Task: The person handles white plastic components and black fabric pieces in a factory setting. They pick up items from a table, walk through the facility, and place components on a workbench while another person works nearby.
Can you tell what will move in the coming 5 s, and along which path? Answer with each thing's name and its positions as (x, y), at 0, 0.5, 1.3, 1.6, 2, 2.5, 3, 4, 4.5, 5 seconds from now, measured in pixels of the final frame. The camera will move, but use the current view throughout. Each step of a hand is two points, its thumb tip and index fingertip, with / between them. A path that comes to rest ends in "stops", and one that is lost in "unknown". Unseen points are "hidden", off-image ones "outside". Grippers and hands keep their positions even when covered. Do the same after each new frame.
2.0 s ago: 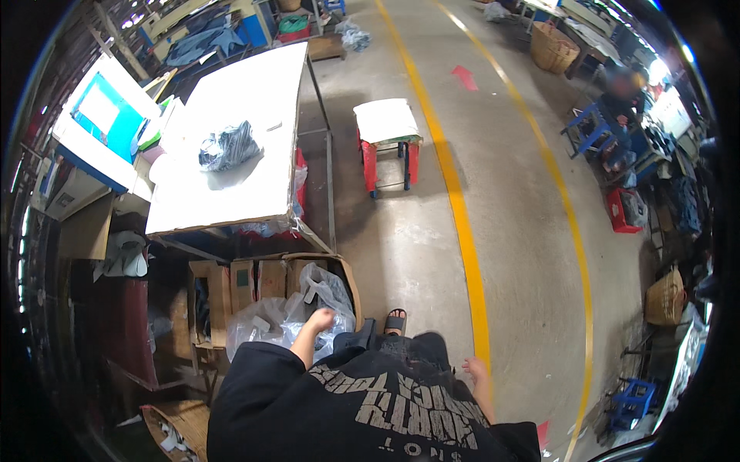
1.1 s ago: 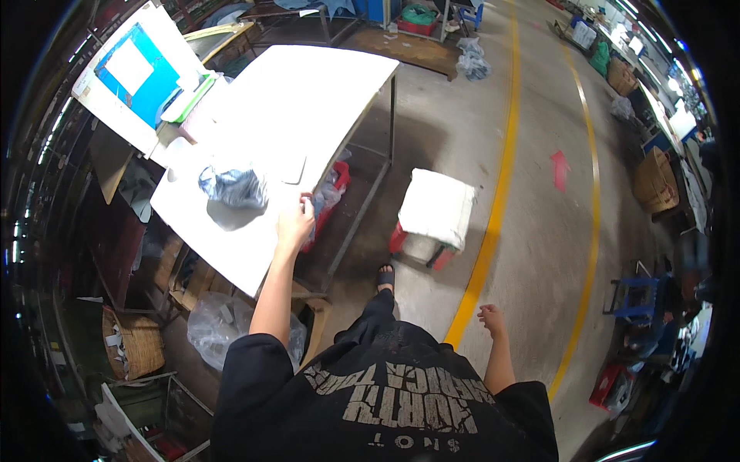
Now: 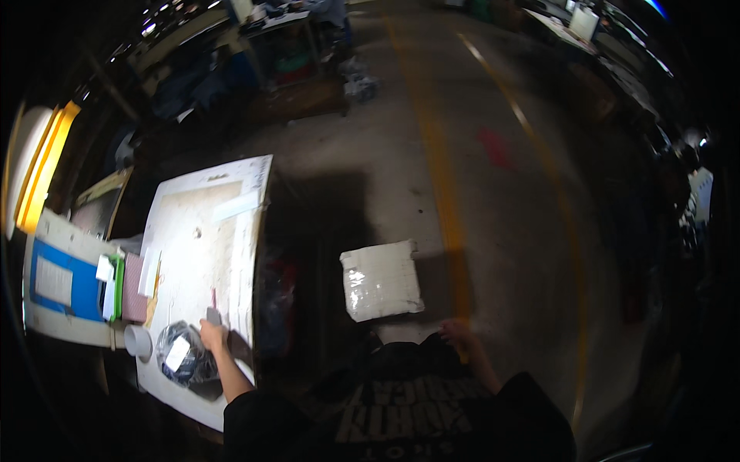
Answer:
small white notepad: (214, 316) (437, 279) (490, 174) (468, 135) (472, 97) (473, 66) (474, 45) (445, 14) hidden hidden
pink pen: (214, 300) (375, 285) (556, 242) (555, 196) (550, 147) (540, 102) hidden hidden (463, 3) (465, 10)
left hand: (216, 329)/(208, 325) (432, 289)/(430, 277) (491, 189)/(482, 177) (469, 148)/(464, 140) (478, 121)/(474, 121) (475, 88)/(469, 96) (473, 47)/(473, 51) (443, 15)/(443, 17) (444, 12)/(445, 14) outside
right hand: (443, 331)/(438, 328) (514, 299)/(506, 299) (552, 244)/(553, 245) (547, 253)/(544, 255) (556, 163)/(554, 164) (538, 98)/(535, 99) (530, 75)/(531, 80) (497, 27)/(498, 27) (462, 2)/(462, 5) (463, 9)/(463, 12)

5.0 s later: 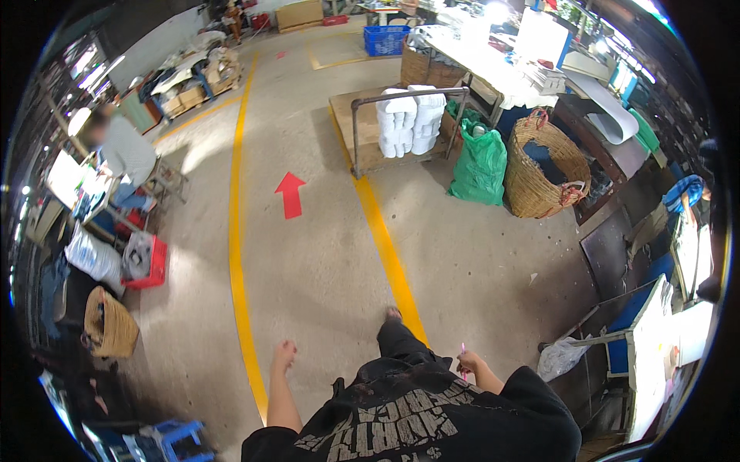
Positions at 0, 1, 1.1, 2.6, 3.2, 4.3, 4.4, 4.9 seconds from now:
pink pen: (464, 360) (340, 155) (338, 152) hidden (256, 67) (263, 46) (264, 44) (261, 35)
left hand: (293, 345)/(295, 351) (241, 196)/(243, 207) (236, 185)/(237, 196) (214, 101)/(215, 104) (215, 86)/(214, 90) (230, 54)/(230, 55) (229, 49)/(230, 51) (236, 48)/(238, 49)
right hand: (459, 359)/(455, 365) (337, 160)/(341, 166) (334, 158)/(337, 163) (259, 83)/(261, 84) (254, 67)/(255, 69) (260, 47)/(261, 47) (261, 45)/(263, 45) (260, 35)/(261, 35)

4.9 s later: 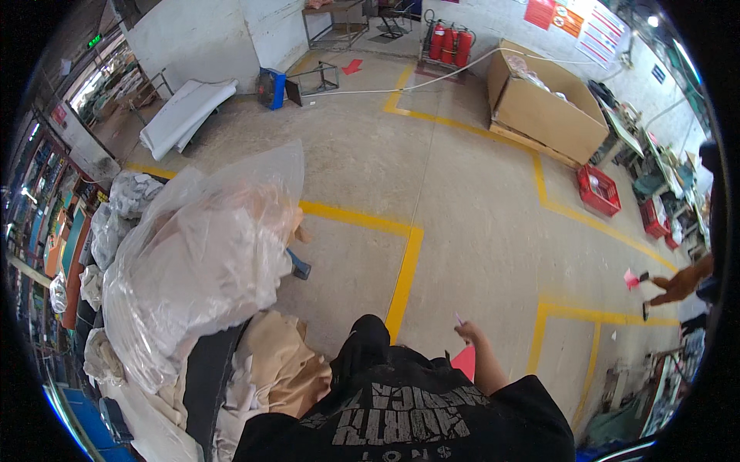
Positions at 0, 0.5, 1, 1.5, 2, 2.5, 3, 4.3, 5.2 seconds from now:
pink pen: (461, 325) (442, 229) (433, 137) (403, 95) (397, 65) (392, 45) hidden (415, 23) (426, 14)
left hand: (329, 364)/(335, 365) (322, 212)/(323, 212) (336, 161)/(337, 166) (332, 108)/(329, 113) (336, 62)/(336, 64) (340, 60)/(341, 63) (349, 25)/(349, 27) (376, 13)/(376, 13) (394, 7)/(394, 9)
right hand: (454, 329)/(460, 335) (437, 227)/(439, 232) (426, 139)/(432, 143) (399, 96)/(404, 97) (408, 78)/(410, 81) (389, 45)/(389, 48) (396, 40)/(396, 43) (413, 23)/(412, 24) (425, 14)/(424, 15)

